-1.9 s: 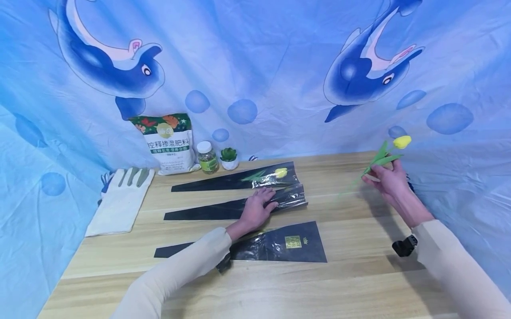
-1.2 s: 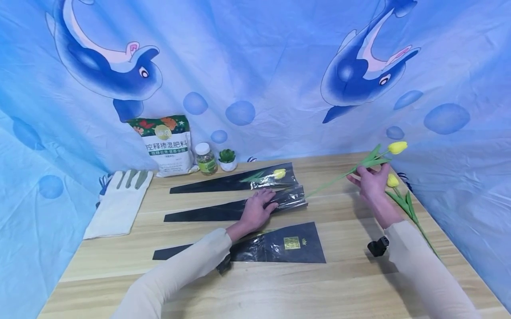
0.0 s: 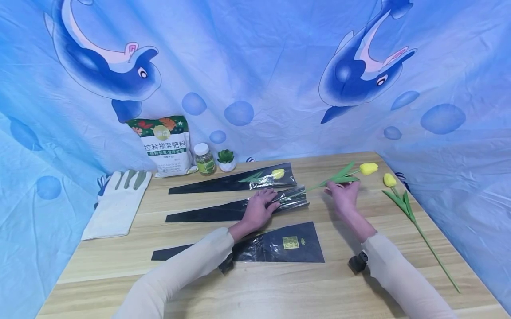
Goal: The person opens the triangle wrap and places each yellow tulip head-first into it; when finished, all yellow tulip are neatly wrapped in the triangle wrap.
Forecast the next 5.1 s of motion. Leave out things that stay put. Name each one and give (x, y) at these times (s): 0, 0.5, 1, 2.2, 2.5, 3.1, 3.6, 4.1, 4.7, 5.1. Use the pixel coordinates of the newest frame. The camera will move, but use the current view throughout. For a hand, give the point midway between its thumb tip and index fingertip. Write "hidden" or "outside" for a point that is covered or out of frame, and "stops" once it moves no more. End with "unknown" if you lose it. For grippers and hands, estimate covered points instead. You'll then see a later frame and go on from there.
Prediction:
yellow tulip: (331, 182) (325, 182) (321, 184) (309, 192) (305, 194) (303, 193) (303, 193) (296, 195) (293, 196) (290, 197)
right hand: (334, 178) (333, 178) (337, 178) (323, 190) (319, 191) (324, 186) (323, 186) (319, 188) (324, 185) (323, 185)

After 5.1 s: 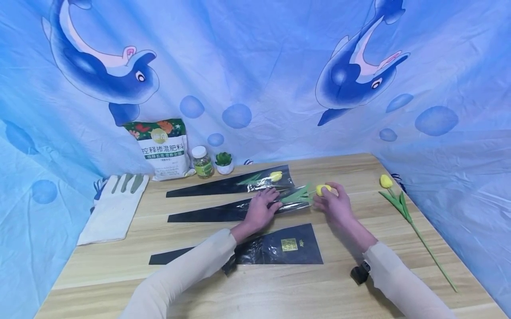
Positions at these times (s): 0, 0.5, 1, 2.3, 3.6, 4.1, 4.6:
yellow tulip: (287, 198) (282, 199) (278, 200) (266, 204) (261, 206) stops
left hand: (277, 199) (277, 198) (277, 198) (280, 199) (274, 222) (286, 245) (285, 241)
right hand: (321, 186) (319, 189) (316, 189) (302, 200) (320, 200) (325, 217) (321, 223)

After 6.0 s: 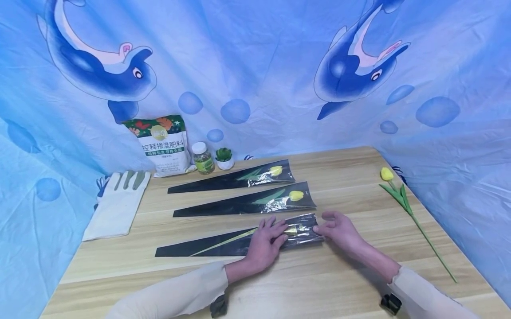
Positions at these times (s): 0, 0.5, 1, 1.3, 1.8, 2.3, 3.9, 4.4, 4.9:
right hand: (316, 224) (318, 215) (312, 216) (314, 215) (317, 215) (319, 214) unknown

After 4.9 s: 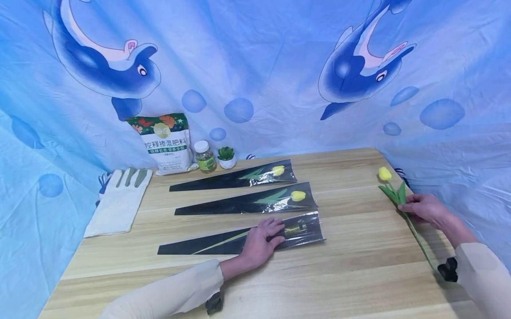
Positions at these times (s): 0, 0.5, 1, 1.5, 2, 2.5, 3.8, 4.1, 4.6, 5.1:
yellow tulip: (407, 218) (398, 208) (387, 198) (384, 190) (379, 192) (369, 200) (353, 208) (352, 207) (344, 213) (334, 217)
right hand: (401, 208) (395, 197) (390, 190) (391, 181) (386, 184) (372, 195) (373, 194) (373, 195) (365, 205) (352, 212)

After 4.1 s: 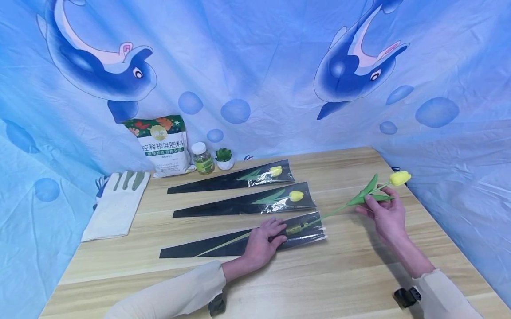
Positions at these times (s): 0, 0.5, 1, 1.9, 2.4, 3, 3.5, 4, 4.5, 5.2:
yellow tulip: (349, 206) (342, 211) (332, 216) (324, 221) (317, 223) (312, 225) (308, 227) (308, 228) (305, 228) (292, 232)
right hand: (370, 193) (362, 203) (350, 210) (351, 214) (343, 217) (336, 222) (340, 226) (357, 214) (353, 217) (338, 223)

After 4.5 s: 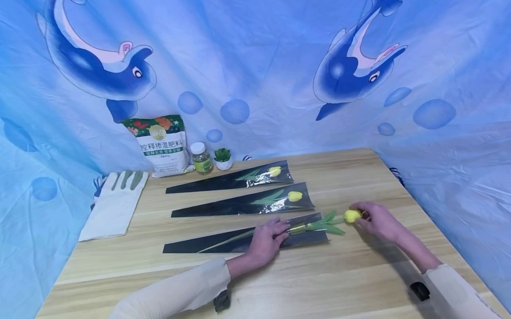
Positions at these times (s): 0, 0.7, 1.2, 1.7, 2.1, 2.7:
yellow tulip: (304, 228) (291, 232) (289, 232) (288, 232) (283, 234) (275, 235)
right hand: (351, 218) (336, 224) (335, 222) (335, 222) (331, 223) (328, 221)

